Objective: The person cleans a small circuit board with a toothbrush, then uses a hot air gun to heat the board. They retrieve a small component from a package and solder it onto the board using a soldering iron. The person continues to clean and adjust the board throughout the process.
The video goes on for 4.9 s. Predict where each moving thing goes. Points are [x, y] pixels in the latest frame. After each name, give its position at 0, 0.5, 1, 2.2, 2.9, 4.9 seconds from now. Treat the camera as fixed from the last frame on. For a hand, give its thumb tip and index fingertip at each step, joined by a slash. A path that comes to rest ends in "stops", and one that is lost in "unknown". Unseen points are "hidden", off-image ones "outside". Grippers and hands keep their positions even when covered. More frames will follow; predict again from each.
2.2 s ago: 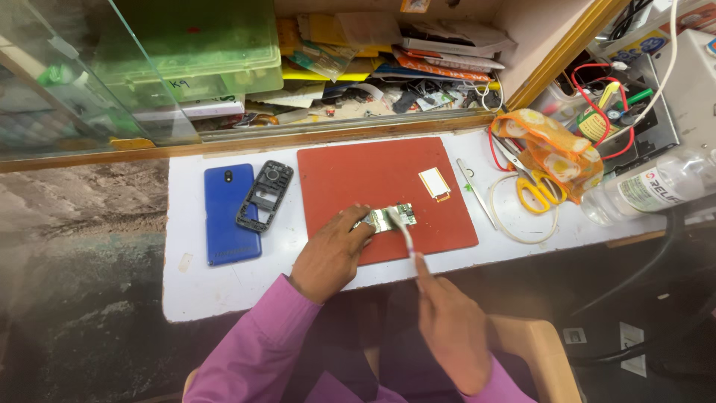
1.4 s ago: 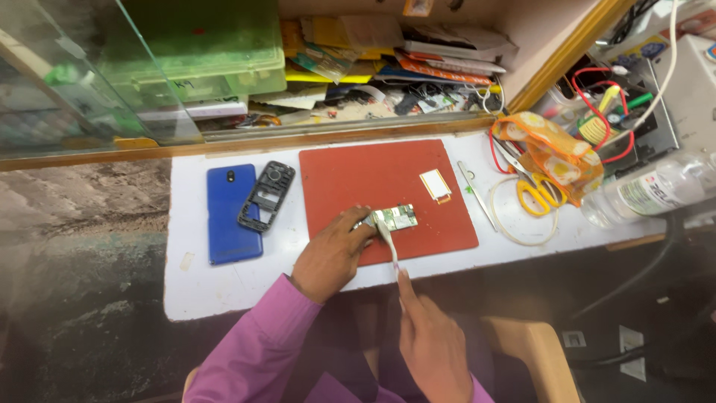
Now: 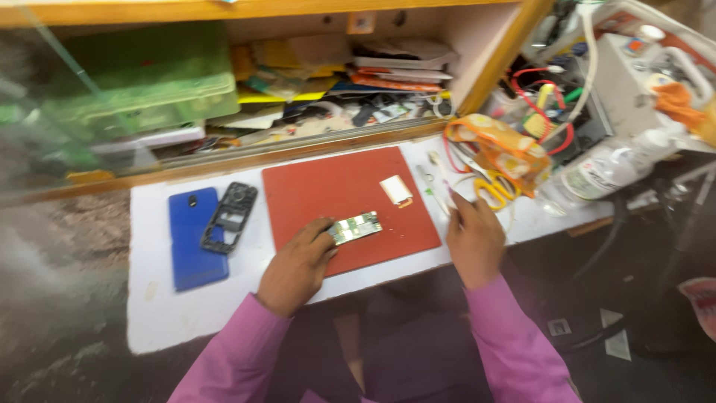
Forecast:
small green phone circuit board: [351, 229] [362, 227] [357, 232] [347, 237] [335, 237] [348, 235]
white and purple toothbrush: [445, 185] [463, 195] stops
left hand: [334, 250]/[333, 241] [341, 250]/[339, 232] [335, 257]/[336, 238] [403, 291]/[402, 266] [312, 259]/[304, 242] [322, 257]/[314, 229]
right hand: [453, 210]/[452, 191] [669, 217]/[661, 217] outside/[704, 194] outside outside/[714, 197] outside/[699, 230]

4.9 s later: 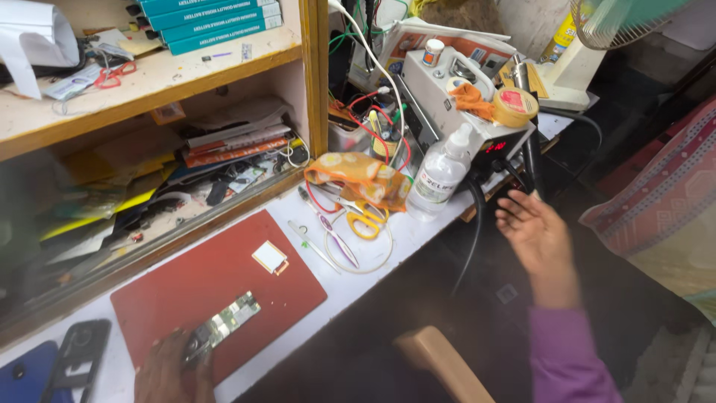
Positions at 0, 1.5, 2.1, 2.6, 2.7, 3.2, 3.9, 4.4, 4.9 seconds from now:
small green phone circuit board: [224, 324] [190, 352] stops
black hot air gun: [529, 140] [381, 313] [306, 395] [308, 387] [311, 377] [295, 392] [296, 376] [283, 393] [291, 380]
left hand: [207, 358]/[184, 335] [194, 376]/[167, 354] [191, 378]/[167, 354] stops
right hand: [537, 192]/[514, 191] [421, 354]/[415, 316] outside/[312, 371] [321, 398]/[316, 361] [322, 395]/[317, 357] [315, 402]/[311, 366] [305, 384]/[295, 362] [306, 401]/[299, 364] [300, 396]/[296, 360]

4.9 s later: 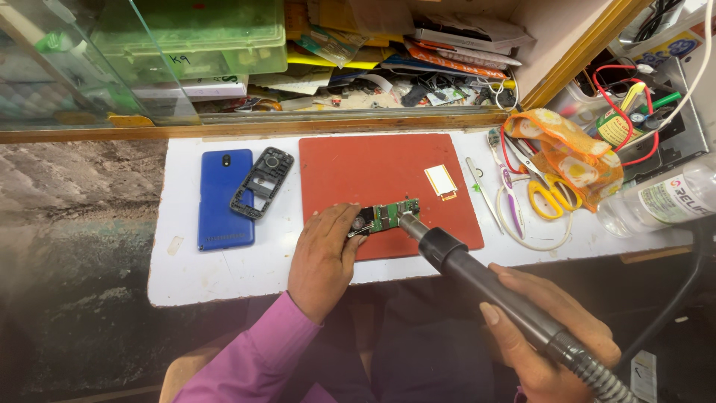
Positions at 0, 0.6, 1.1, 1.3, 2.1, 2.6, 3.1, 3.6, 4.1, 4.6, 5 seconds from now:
black hot air gun: [498, 294] [517, 298] [522, 287] [489, 293] [506, 292] [479, 306] [513, 302] [521, 292] [480, 297] [507, 294] [516, 297]
right hand: [488, 313]/[501, 280] [509, 310]/[522, 277] [508, 295]/[529, 266] [491, 310]/[506, 277] [498, 309]/[514, 279] [483, 327]/[492, 290] [506, 315]/[514, 287] [514, 307]/[530, 276] [484, 318]/[496, 284] [499, 306]/[518, 277] [518, 318]/[528, 287]

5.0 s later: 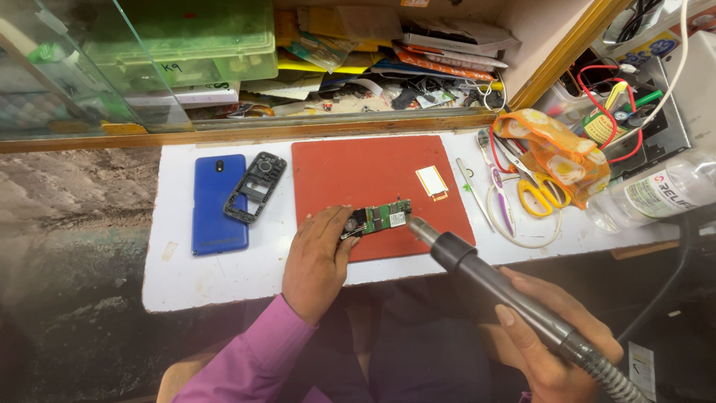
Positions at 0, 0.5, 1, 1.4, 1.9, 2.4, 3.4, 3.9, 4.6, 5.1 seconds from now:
small green phone circuit board: [377, 218] [376, 220] [387, 223] [387, 221] [386, 225] [391, 221] [390, 228] [385, 217] [404, 227] [406, 228]
black hot air gun: [503, 292] [601, 300] outside outside outside outside hidden hidden hidden hidden
gray soldering iron: hidden hidden hidden hidden hidden hidden hidden hidden [645, 322] [439, 248]
left hand: [353, 238]/[349, 209] [354, 239]/[345, 209] [364, 243]/[353, 212] [361, 242]/[352, 212] [358, 246]/[349, 218] [363, 242]/[354, 213] [359, 254]/[349, 222] [374, 258]/[354, 221] [396, 280]/[389, 255] [386, 210]/[381, 204]
right hand: [506, 313]/[515, 282] [639, 341]/[632, 309] outside outside outside outside outside unknown

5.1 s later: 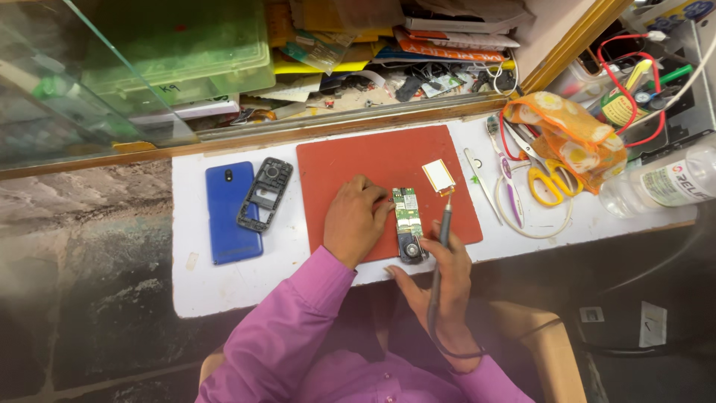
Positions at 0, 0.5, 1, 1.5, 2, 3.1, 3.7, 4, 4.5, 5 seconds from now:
gray soldering iron: [442, 246] [446, 229] [447, 225] [447, 222] [499, 234] [482, 239] [447, 232] [444, 227] stops
right hand: [395, 267]/[427, 241] [406, 243]/[428, 221] [408, 243]/[428, 219] [407, 241]/[429, 216] [482, 235]/[488, 210] [465, 230]/[475, 221] [428, 223]/[433, 211] [422, 218]/[427, 208] stops

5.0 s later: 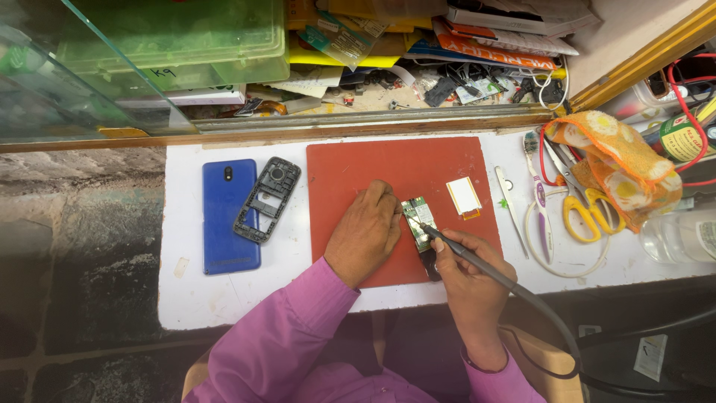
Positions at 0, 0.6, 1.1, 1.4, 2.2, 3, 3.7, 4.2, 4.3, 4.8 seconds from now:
gray soldering iron: [464, 254] [464, 254] [464, 255] [463, 255] [465, 254] [471, 253] [504, 260] [516, 269] [517, 269] [512, 249]
thin piece of solder wire: hidden hidden hidden hidden hidden [402, 218] [361, 204] [361, 203] [362, 203] hidden
left hand: [397, 218]/[395, 212] [397, 218]/[395, 213] [397, 219]/[395, 214] [398, 219]/[395, 214] [398, 218]/[395, 214] [394, 220]/[393, 216] [351, 199]/[349, 198] [345, 197]/[345, 193] [343, 197]/[344, 191] [457, 302]/[453, 283]
right hand: [440, 244]/[448, 232] [439, 244]/[447, 231] [438, 246]/[444, 232] [438, 246]/[444, 232] [439, 244]/[444, 230] [444, 242]/[451, 229] [479, 246]/[488, 236] [492, 254]/[502, 244] [496, 255]/[505, 245] [520, 254]/[513, 241]

